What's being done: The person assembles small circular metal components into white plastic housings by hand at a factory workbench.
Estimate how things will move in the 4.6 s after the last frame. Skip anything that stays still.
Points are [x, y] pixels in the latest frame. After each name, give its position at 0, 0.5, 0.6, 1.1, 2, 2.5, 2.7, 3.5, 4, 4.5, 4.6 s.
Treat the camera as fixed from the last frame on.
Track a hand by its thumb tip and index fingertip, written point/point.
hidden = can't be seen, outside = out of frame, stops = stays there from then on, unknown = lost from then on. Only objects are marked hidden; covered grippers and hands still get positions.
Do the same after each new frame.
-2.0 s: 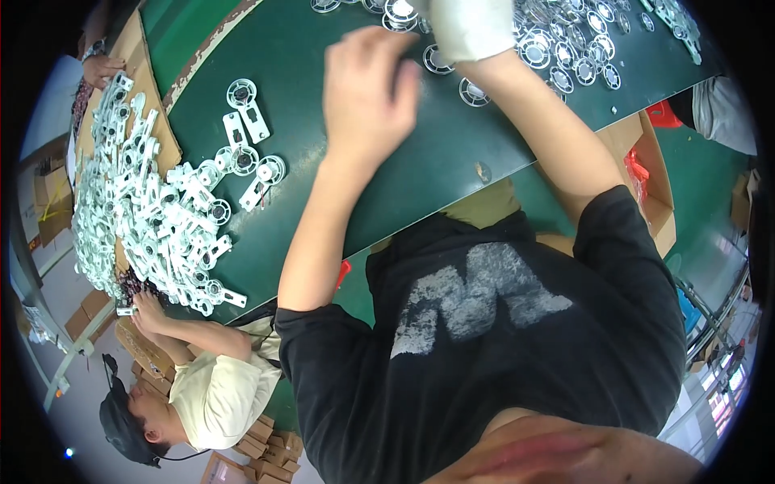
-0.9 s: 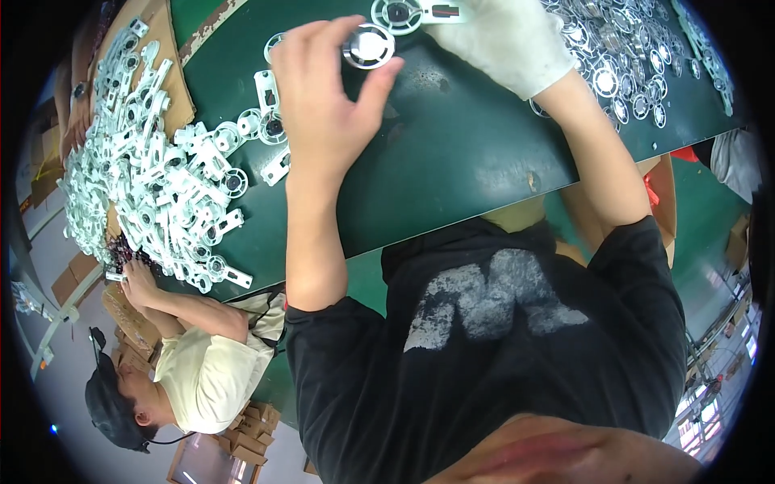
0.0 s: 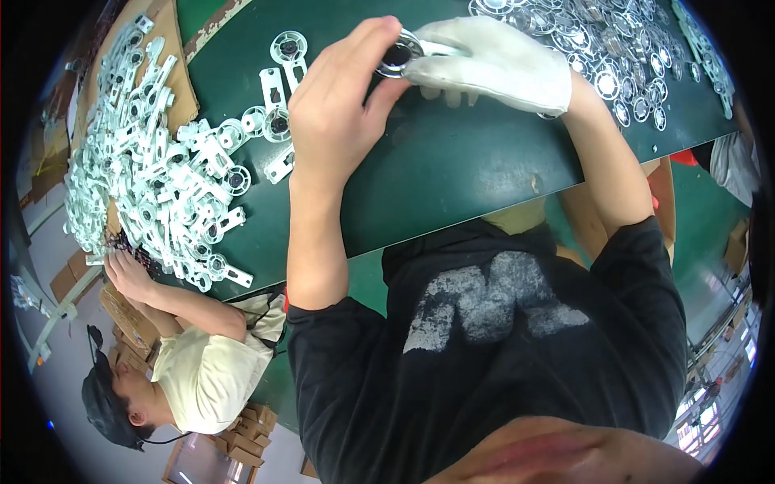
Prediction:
white plastic fan housing: [421, 51] [407, 72] [404, 77] outside hidden hidden hidden hidden hidden hidden hidden
white plastic fan housing: [292, 60] [292, 60] [292, 60] [292, 60] outside [422, 2] [422, 18] [423, 36] [415, 68] stops
round chrome grille cover: [396, 56] [396, 79] [392, 83] hidden hidden hidden hidden hidden hidden hidden hidden
round chrome grille cover: hidden hidden hidden hidden outside [373, 46] [370, 65] [364, 78] [394, 67] stops
left hand: [408, 74]/[396, 27] [422, 83]/[416, 38] [420, 86]/[418, 47] outside outside [387, 52]/[371, 37] [385, 59]/[373, 47] [355, 59]/[337, 44] [406, 88]/[386, 46] stops
right hand: [413, 76]/[412, 65] [394, 88]/[392, 69] [390, 90]/[388, 69] [391, 67]/[391, 42] outside [418, 18]/outside [435, 31]/[433, 9] [424, 52]/[442, 36] [443, 77]/[431, 58] [432, 76]/[423, 54] [431, 77]/[423, 56]

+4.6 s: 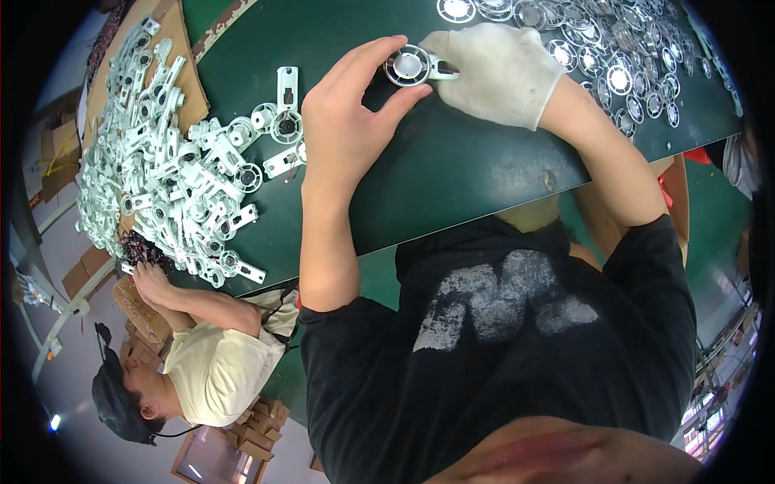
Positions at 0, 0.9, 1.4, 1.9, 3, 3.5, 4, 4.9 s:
white plastic fan housing: [429, 68] [429, 67] [409, 63] [391, 45] hidden hidden hidden hidden
white plastic fan housing: [287, 108] [287, 108] [287, 108] hidden outside outside [440, 20] [432, 48]
round chrome grille cover: [407, 65] [406, 67] [401, 72] [361, 43] hidden hidden hidden hidden
round chrome grille cover: [455, 8] [455, 8] [455, 8] [455, 8] hidden [412, 48] [405, 62] [412, 45]
left hand: [420, 85]/[400, 41] [413, 87]/[401, 43] [419, 81]/[409, 35] [345, 13]/[362, 8] outside [425, 63]/[408, 42] [420, 80]/[391, 44] [431, 65]/[414, 21]
right hand: [441, 73]/[432, 51] [430, 80]/[435, 70] [390, 91]/[391, 88] [397, 73]/[405, 46] outside [431, 6]/outside [458, 29]/[465, 29] [446, 56]/[438, 27]

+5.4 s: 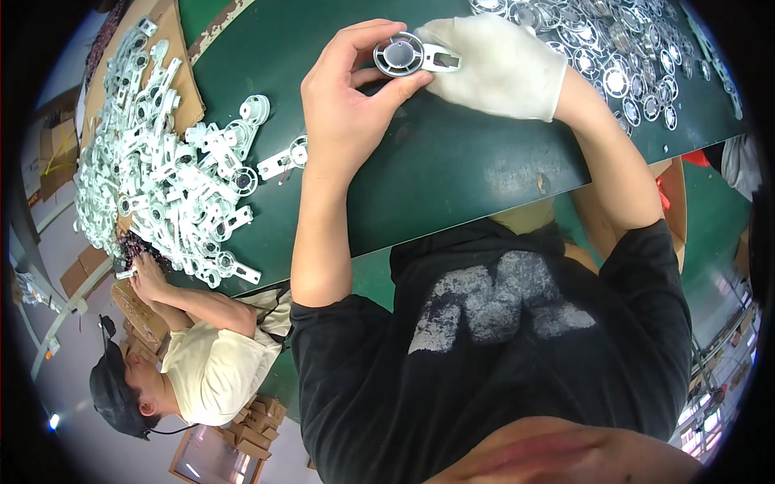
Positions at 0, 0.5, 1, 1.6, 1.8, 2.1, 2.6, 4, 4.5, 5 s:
white plastic fan housing: [421, 57] [423, 52] [400, 64] hidden hidden hidden hidden hidden hidden hidden
white plastic fan housing: [287, 159] [287, 159] [287, 159] [287, 159] [287, 159] [345, 100] [417, 20] [401, 58] stops
round chrome grille cover: [398, 54] [405, 63] [394, 74] hidden hidden hidden hidden hidden hidden hidden
round chrome grille cover: hidden hidden hidden hidden hidden outside outside [378, 56] stops
left hand: [427, 71]/[401, 29] [422, 86]/[415, 31] [408, 73]/[415, 41] [205, 2]/outside [320, 117]/[286, 104] [344, 117]/[334, 89] outside [408, 72]/[379, 37] [411, 79]/[381, 35] [400, 76]/[363, 36]
right hand: [425, 73]/[420, 49] [393, 86]/[420, 94] [385, 87]/[392, 79] [397, 75]/[397, 54] [404, 79]/[402, 65] [394, 98]/[367, 59] [394, 39]/[405, 21] [411, 63]/[418, 46] [410, 63]/[411, 42] [417, 65]/[411, 38]

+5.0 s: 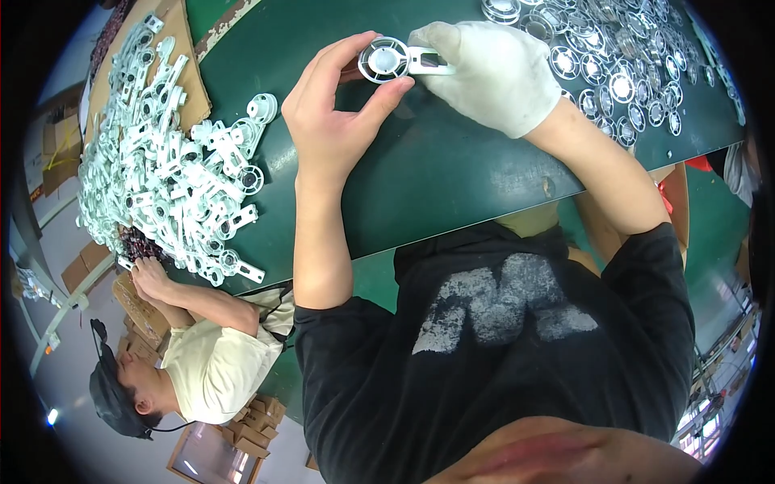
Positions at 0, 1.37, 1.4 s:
white plastic fan housing: [408, 60] [421, 75] [424, 79]
round chrome grille cover: [384, 59] [395, 75] [398, 79]
left hand: [409, 76]/[373, 35] [412, 81]/[383, 38] [412, 82]/[388, 40]
right hand: [425, 65]/[420, 38] [413, 89]/[419, 70] [412, 99]/[423, 88]

